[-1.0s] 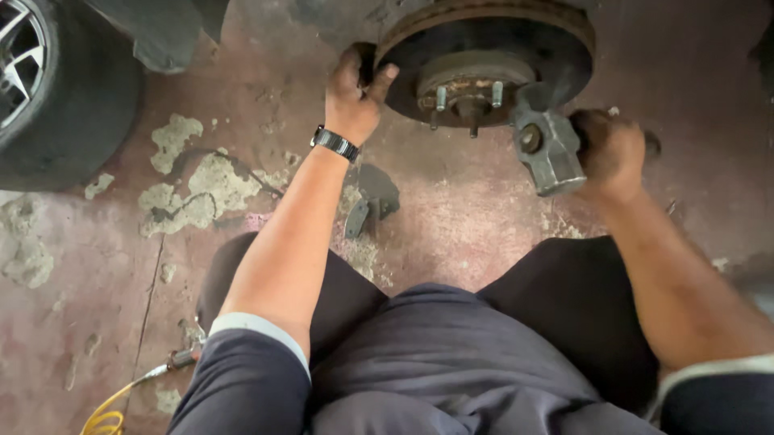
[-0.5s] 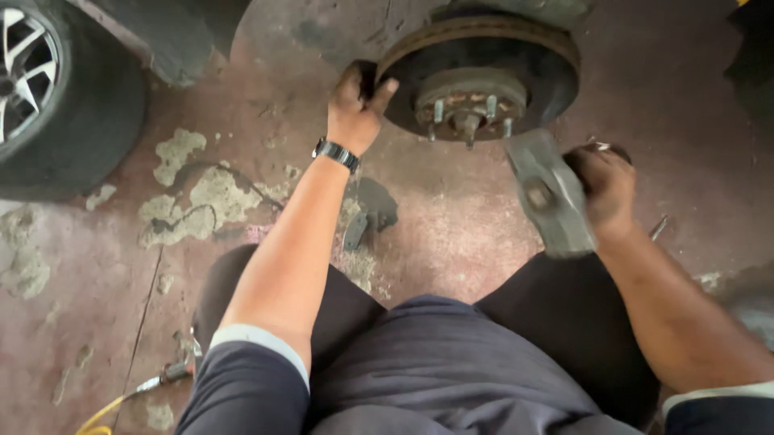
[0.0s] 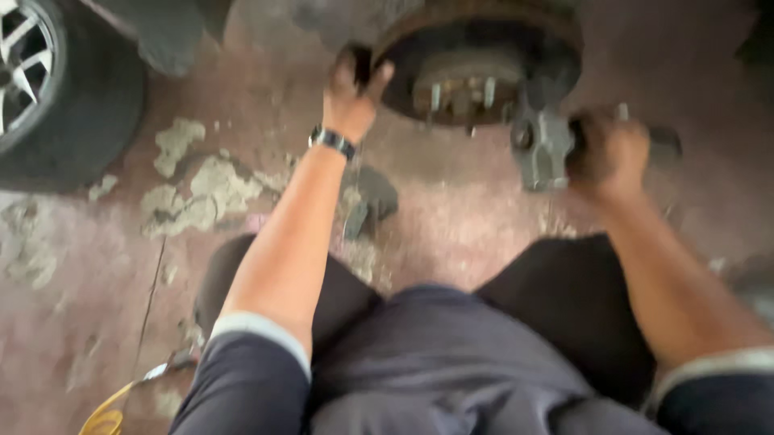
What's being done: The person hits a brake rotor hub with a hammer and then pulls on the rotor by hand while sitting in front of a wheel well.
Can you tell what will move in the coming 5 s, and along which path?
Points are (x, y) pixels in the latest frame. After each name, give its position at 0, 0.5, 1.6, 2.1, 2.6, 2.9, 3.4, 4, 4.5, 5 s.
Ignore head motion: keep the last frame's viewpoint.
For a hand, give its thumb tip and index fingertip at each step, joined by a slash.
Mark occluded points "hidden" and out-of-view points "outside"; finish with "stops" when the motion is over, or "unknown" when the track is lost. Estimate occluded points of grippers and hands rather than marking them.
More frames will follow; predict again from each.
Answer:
steel sledge hammer: (554, 146) (574, 183) hidden hidden hidden hidden hidden hidden hidden hidden
rusty brake rotor with hub: (474, 65) (474, 63) (467, 68) (463, 78) (468, 83) (470, 73) (476, 71) (476, 75) (485, 75) (464, 86)
left hand: (388, 65)/(372, 58) (388, 59)/(371, 55) (389, 57)/(369, 57) (333, 27)/(352, 64) (342, 36)/(354, 62) (352, 31)/(354, 40) (427, 110)/(408, 117) (423, 96)/(422, 128) (452, 114)/(433, 131) (443, 136)/(425, 150)
right hand: (573, 137)/(570, 132) (591, 156)/(580, 153) (595, 224)/(596, 211) (593, 72)/(608, 81) (554, 113)/(575, 103) (538, 119)/(558, 109) (510, 115)/(495, 131) (505, 122)/(494, 139) (492, 127)/(476, 152) (489, 135)/(489, 140)

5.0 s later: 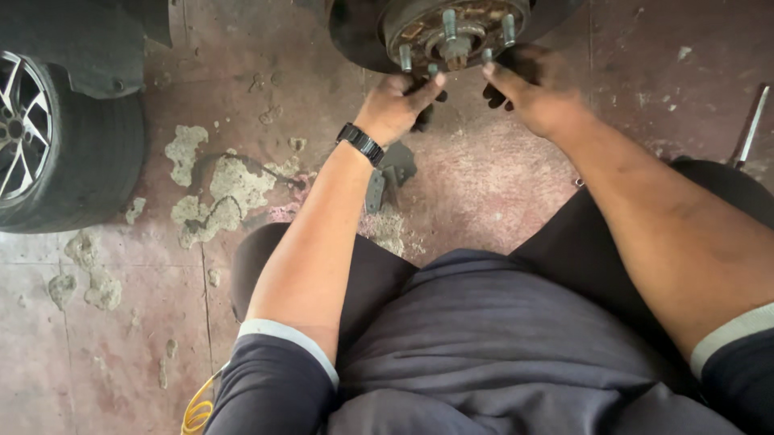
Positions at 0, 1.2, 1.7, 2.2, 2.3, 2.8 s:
rusty brake rotor with hub: (452, 14) (416, 39) (448, 52) (447, 23) (447, 17) outside
left hand: (442, 81)/(428, 102) (388, 42)/(429, 71) (411, 50)/(406, 71) (394, 64)/(403, 77) (391, 50)/(398, 69) (404, 33)/(419, 71)
right hand: (493, 66)/(499, 70) (465, 46)/(518, 47) (520, 31)/(487, 62) (497, 70)/(502, 79) (495, 71)/(508, 76) (458, 31)/(488, 38)

